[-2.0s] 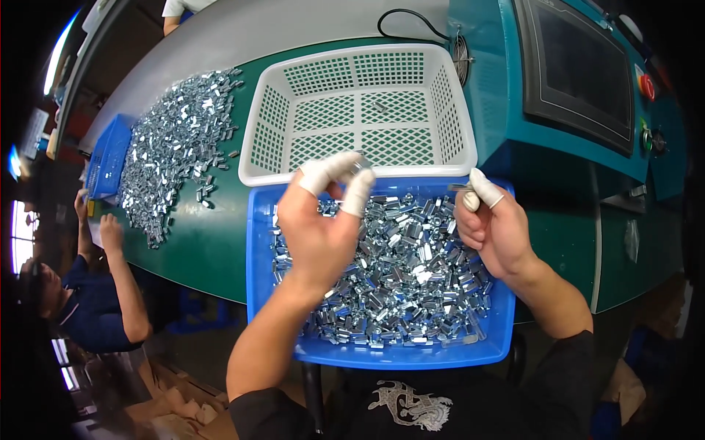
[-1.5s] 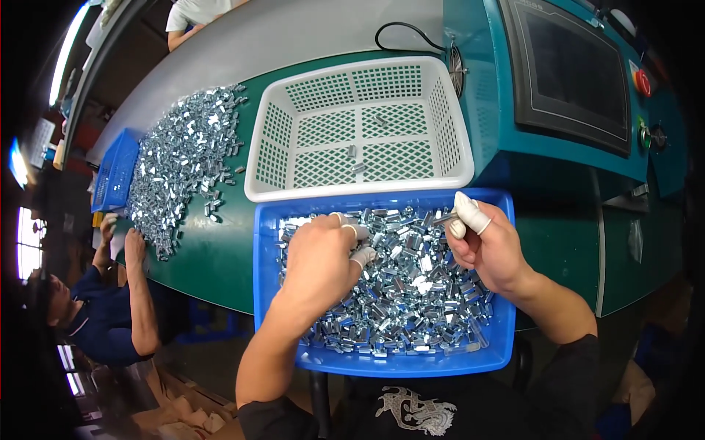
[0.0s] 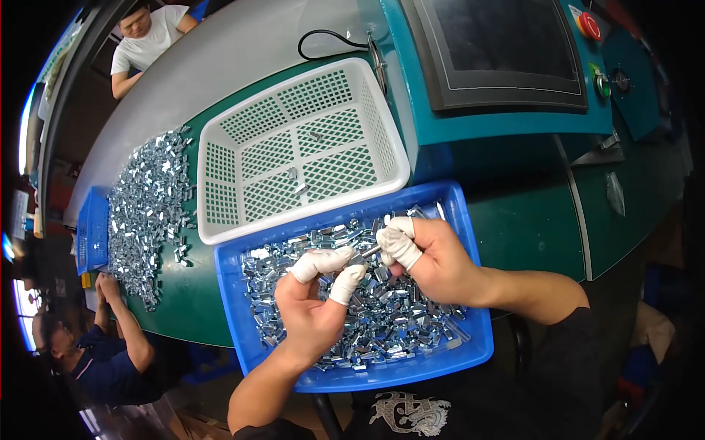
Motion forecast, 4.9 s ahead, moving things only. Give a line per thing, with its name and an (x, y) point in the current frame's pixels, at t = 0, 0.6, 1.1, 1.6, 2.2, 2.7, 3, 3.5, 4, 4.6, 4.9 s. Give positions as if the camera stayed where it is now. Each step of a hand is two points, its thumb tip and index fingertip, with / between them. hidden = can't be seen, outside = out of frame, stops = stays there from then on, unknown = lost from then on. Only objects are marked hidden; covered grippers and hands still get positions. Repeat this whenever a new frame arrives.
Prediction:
steel gauge rod: (372, 251) hidden hidden (380, 235) (376, 241) hidden hidden hidden hidden hidden hidden
silver hex coupling nut: (356, 260) (383, 258) (318, 215) (269, 182) stops
silver hex coupling nut: hidden hidden hidden hidden (351, 247) (389, 254) (402, 253) (407, 250) (395, 268) (387, 291) (386, 292)
left hand: (357, 269)/(348, 255) (378, 272)/(367, 249) (325, 236)/(317, 220) (344, 253)/(329, 242) (349, 264)/(344, 242) (376, 268)/(373, 251) (385, 270)/(379, 260) (392, 271)/(384, 244) (392, 283)/(384, 257) (393, 301)/(386, 274) (397, 302)/(387, 273)
right hand: (382, 238)/(391, 262) (381, 229)/(404, 273) (398, 201)/(419, 251) (396, 209)/(410, 248) (388, 220)/(401, 258) (387, 219)/(400, 268) (390, 219)/(398, 267) (390, 223)/(381, 267) (387, 248)/(379, 279) (373, 270)/(409, 313) (375, 274)/(399, 314)

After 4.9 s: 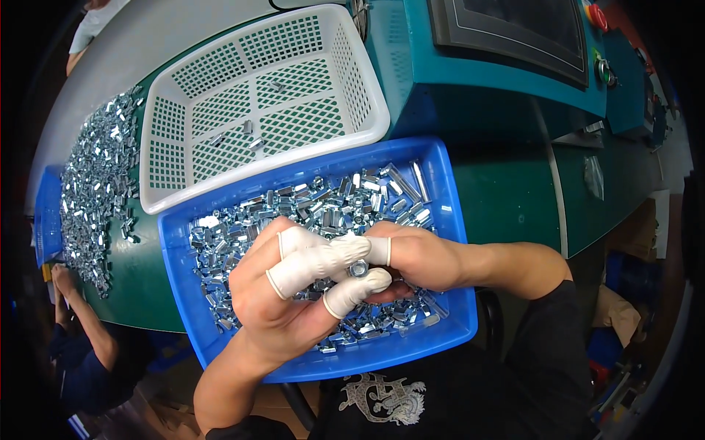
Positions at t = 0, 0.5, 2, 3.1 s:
silver hex coupling nut: (358, 267) (357, 271) (363, 275) (265, 99)
left hand: (373, 280)/(362, 245) (374, 281)/(364, 246) (370, 284)/(366, 248) (269, 209)/(255, 197)
right hand: (344, 245)/(373, 294) (347, 244)/(379, 291) (338, 240)/(366, 287) (365, 198)/(359, 231)

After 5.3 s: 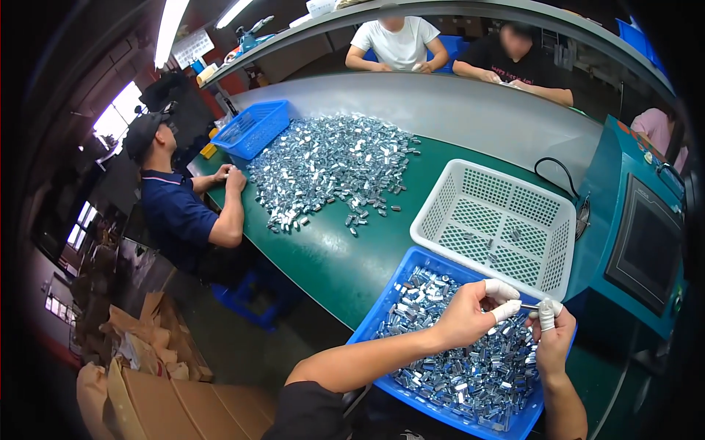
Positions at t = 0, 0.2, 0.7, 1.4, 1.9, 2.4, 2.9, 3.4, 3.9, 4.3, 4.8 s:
steel gauge rod: (530, 307) (528, 313) hidden hidden (535, 302) (524, 311) (519, 314) (519, 312) (516, 319) hidden hidden
silver hex coupling nut: (515, 304) (516, 312) (509, 318) (498, 328) (496, 217) stops
silver hex coupling nut: hidden hidden hidden hidden hidden hidden hidden (492, 311) (488, 317) (501, 321) (507, 295)
left hand: (515, 309)/(518, 300) (513, 317)/(515, 309) (515, 330)/(526, 317) (513, 327)/(523, 308) (490, 281)/(492, 274) (483, 306)/(490, 299) (483, 310)/(495, 302) (499, 319)/(505, 307) (497, 326)/(503, 316) (505, 328)/(511, 320) (500, 319)/(493, 325)
right hand: (548, 302)/(537, 315) (541, 307)/(530, 323) (536, 304)/(524, 340) (530, 306)/(510, 336) (554, 291)/(541, 326) (544, 297)/(531, 328) (539, 299)/(527, 330) (532, 306)/(520, 328) (529, 312)/(516, 335) (523, 314)/(511, 336) (512, 315)/(503, 324)

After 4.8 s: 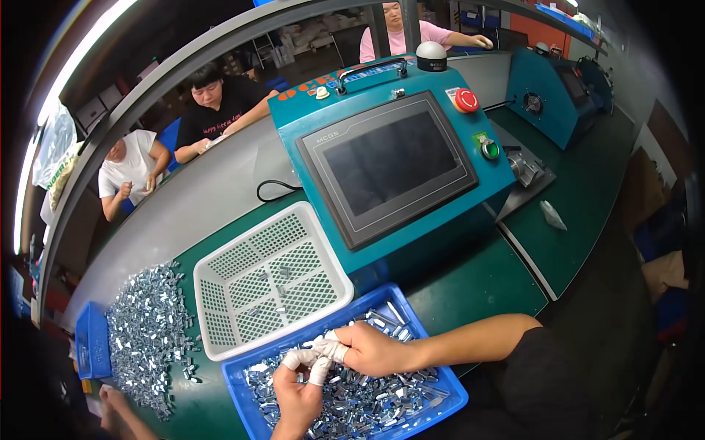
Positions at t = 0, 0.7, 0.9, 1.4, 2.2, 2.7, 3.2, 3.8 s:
steel gauge rod: hidden (325, 328) (323, 330) (327, 330) (332, 350) (333, 348) (322, 342) (310, 336)
silver hex coupling nut: (318, 327) (302, 297) (298, 290) stops
silver hex coupling nut: hidden hidden hidden (302, 350) (322, 359) (316, 355) (310, 366) hidden
left hand: (320, 359)/(324, 364) (337, 358)/(323, 350) (349, 372)/(338, 358) (312, 356)/(304, 349) (329, 367)/(320, 354) (328, 360)/(324, 355) (334, 366)/(317, 348) (254, 339)/(229, 320)
right hand: (324, 347)/(330, 355) (337, 320)/(337, 332) (333, 312)/(346, 334) (335, 313)/(348, 336) (329, 337)/(348, 353) (330, 336)/(345, 356) (329, 329)/(339, 360) (312, 316)/(326, 342)

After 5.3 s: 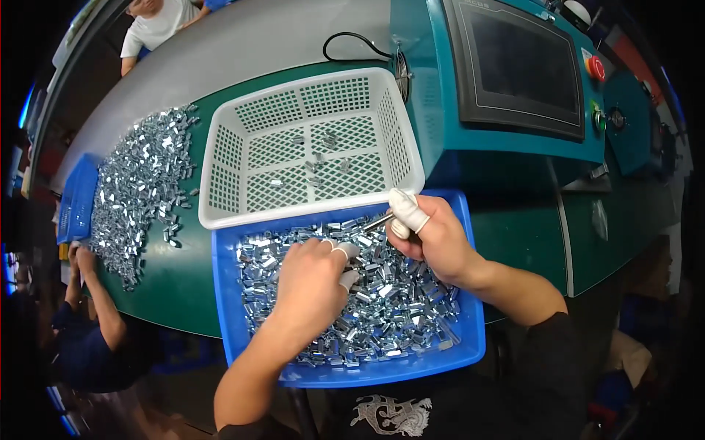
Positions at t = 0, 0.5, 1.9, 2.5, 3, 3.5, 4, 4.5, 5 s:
steel gauge rod: (379, 221) (364, 233) (374, 237) (377, 230) (380, 225) (382, 226) (378, 232) (370, 232) (370, 246)
silver hex coupling nut: hidden (337, 243) (360, 244) hidden hidden hidden hidden hidden hidden
silver hex coupling nut: hidden hidden hidden hidden hidden hidden hidden (338, 239) (355, 249)
left hand: (351, 276)/(352, 258) (349, 253)/(342, 236) (373, 265)/(351, 220) (328, 229)/(322, 211) (377, 269)/(357, 239) (364, 283)/(353, 268) (364, 285)/(365, 272) (335, 244)/(326, 231) (352, 261)/(349, 246)
right hand: (396, 196)/(395, 232) (386, 213)/(391, 242) (385, 209)/(387, 251) (397, 195)/(401, 234) (401, 198)/(403, 239) (399, 202)/(399, 241) (393, 206)/(398, 243) (385, 215)/(388, 247) (381, 235)/(381, 254)

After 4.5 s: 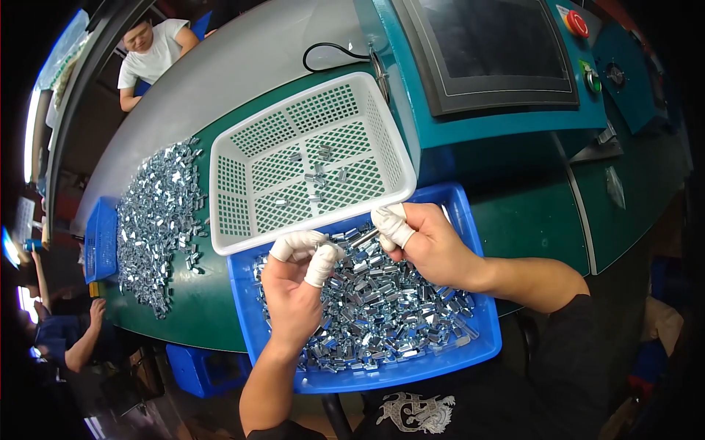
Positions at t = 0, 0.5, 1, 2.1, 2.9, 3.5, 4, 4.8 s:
steel gauge rod: (365, 236) (365, 250) hidden (376, 236) (369, 241) (400, 228) (402, 230) (374, 242)
silver hex coupling nut: (334, 247) (353, 255) (376, 256) hidden hidden hidden hidden hidden
silver hex coupling nut: hidden hidden hidden hidden (350, 245) (376, 244) (382, 243) (361, 252)
left hand: (331, 252)/(322, 241) (352, 266)/(347, 252) (373, 271)/(364, 257) (326, 276)/(315, 273) (346, 255)/(343, 239) (373, 248)/(371, 244) (380, 247)/(376, 245) (370, 266)/(351, 246)
right hand: (376, 217)/(385, 248) (373, 238)/(379, 256) (373, 231)/(395, 271) (391, 206)/(399, 247) (381, 218)/(392, 252) (410, 216)/(413, 233) (409, 214)/(410, 235) (382, 215)/(390, 257)

